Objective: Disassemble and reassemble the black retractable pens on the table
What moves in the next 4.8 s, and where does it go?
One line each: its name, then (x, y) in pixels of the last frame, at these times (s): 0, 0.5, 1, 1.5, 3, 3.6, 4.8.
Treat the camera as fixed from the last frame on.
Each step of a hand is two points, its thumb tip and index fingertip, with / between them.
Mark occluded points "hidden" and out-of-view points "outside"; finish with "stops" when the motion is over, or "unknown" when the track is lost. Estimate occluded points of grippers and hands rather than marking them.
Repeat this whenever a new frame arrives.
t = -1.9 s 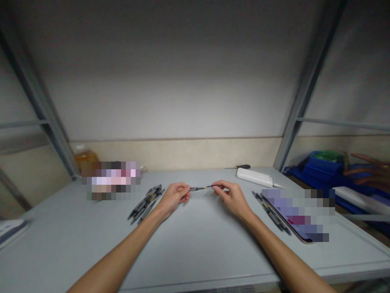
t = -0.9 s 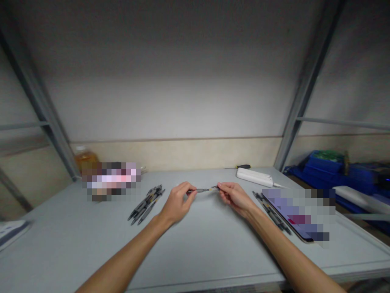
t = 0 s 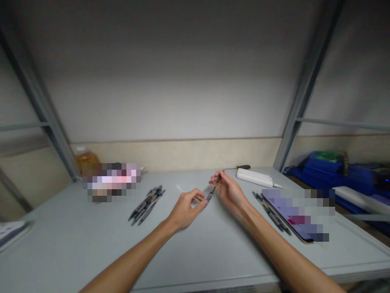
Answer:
black retractable pen: (214, 189) (220, 191) (220, 189) (220, 186) (250, 212) hidden hidden
left hand: (206, 200)/(206, 200) (186, 192)/(186, 193) (178, 194)/(179, 190) (173, 195)/(176, 191) (166, 194)/(171, 190) (166, 193)/(171, 190) (168, 195)/(174, 191)
right hand: (220, 171)/(218, 175) (223, 161)/(227, 170) (221, 161)/(226, 168) (221, 158)/(224, 167) (243, 196)/(243, 195) (250, 196)/(249, 197) (255, 195)/(243, 191)

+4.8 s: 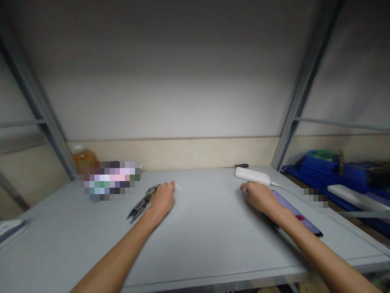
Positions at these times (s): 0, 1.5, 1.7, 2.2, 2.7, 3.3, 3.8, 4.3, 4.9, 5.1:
black retractable pen: hidden (201, 200) (197, 203) (202, 196) (199, 193) (196, 187) (196, 185) (196, 185) (191, 179) (192, 179)
left hand: (166, 194)/(173, 189) (193, 198)/(194, 200) (190, 200)/(191, 204) (200, 199)/(199, 201) (196, 194)/(198, 193) (187, 185)/(187, 193) (185, 183)/(184, 193) (182, 179)/(181, 193) (176, 175)/(175, 190) (177, 175)/(175, 190)
right hand: (252, 193)/(241, 189) (199, 201)/(202, 205) (200, 201)/(201, 205) (205, 196)/(208, 200) (206, 194)/(208, 196) (207, 188)/(208, 190) (210, 184)/(210, 189) (210, 186)/(209, 184) (221, 176)/(220, 175) (218, 178)/(217, 176)

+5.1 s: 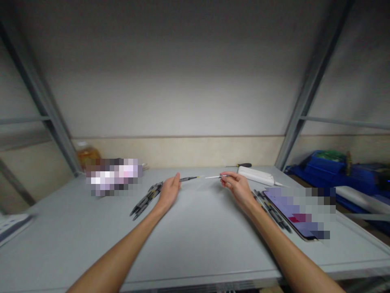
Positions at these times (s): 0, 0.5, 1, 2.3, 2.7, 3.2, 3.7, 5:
black retractable pen: (195, 177) (196, 177) (197, 178) (199, 181) (200, 182) (200, 183) (199, 183) (200, 187)
left hand: (180, 173)/(178, 188) (180, 173)/(177, 187) (181, 174)/(178, 188) (188, 179)/(187, 182) (189, 179)/(188, 183) (188, 180)/(187, 183) (188, 180)/(186, 185) (192, 186)/(189, 196)
right hand: (222, 177)/(221, 175) (224, 175)/(223, 173) (222, 177)/(222, 174) (213, 183)/(213, 188) (215, 179)/(213, 186) (212, 183)/(210, 183) (209, 188)/(208, 183) (210, 186)/(212, 194)

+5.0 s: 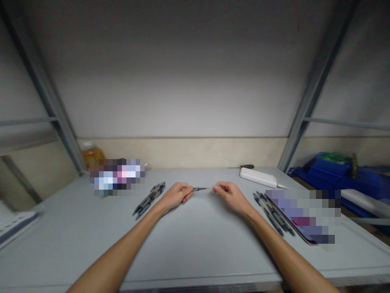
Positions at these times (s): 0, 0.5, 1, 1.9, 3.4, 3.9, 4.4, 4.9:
black retractable pen: (203, 189) (202, 190) (204, 185) (219, 189) (220, 191) (238, 207) (252, 215) (262, 216)
left hand: (195, 187)/(192, 197) (192, 187)/(192, 194) (194, 187)/(196, 187) (204, 201)/(203, 200) (201, 200)/(200, 202) stops
right hand: (213, 187)/(215, 195) (212, 190)/(217, 198) (215, 184)/(215, 189) (224, 159)/(226, 161) (217, 166)/(220, 168) (222, 184)/(222, 188) (239, 192)/(238, 193) (246, 193)/(244, 193)

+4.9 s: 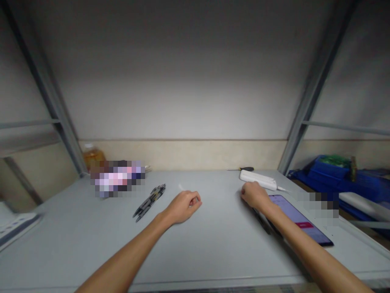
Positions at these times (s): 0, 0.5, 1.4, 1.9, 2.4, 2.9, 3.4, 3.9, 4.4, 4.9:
black retractable pen: hidden hidden hidden hidden hidden hidden hidden (203, 204) (199, 216) (206, 205)
left hand: (200, 203)/(200, 205) (200, 202)/(200, 204) (193, 196)/(194, 197) (169, 194)/(172, 187) (166, 193)/(171, 188) (162, 191)/(167, 185) (168, 189)/(174, 184) (202, 203)/(201, 198) (201, 203)/(199, 203) (200, 203)/(202, 205)
right hand: (245, 195)/(244, 195) (250, 200)/(245, 195) (257, 205)/(245, 195) (258, 208)/(242, 200) (262, 214)/(241, 201) (238, 211)/(223, 199) (220, 210)/(206, 197) (211, 199)/(210, 204) (203, 214)/(203, 217) (206, 211)/(208, 211)

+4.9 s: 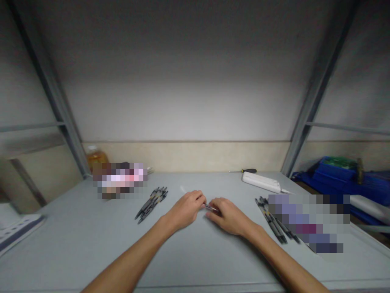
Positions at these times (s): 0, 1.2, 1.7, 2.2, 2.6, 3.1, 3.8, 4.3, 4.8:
black retractable pen: (209, 208) (210, 200) (208, 197) (206, 192) (206, 191) (206, 188) (204, 183) (207, 188) (208, 189)
left hand: (203, 205)/(205, 207) (206, 201)/(204, 205) (201, 196)/(201, 198) (196, 189)/(195, 198) (194, 185)/(192, 198) (190, 181)/(188, 197) (187, 179)/(183, 193) (192, 182)/(187, 197) (194, 184)/(192, 196)
right hand: (208, 213)/(211, 214) (216, 201)/(218, 203) (213, 199)/(217, 202) (218, 192)/(220, 200) (221, 188)/(222, 199) (224, 189)/(223, 186) (231, 182)/(229, 179) (225, 186)/(223, 183) (222, 189)/(220, 189)

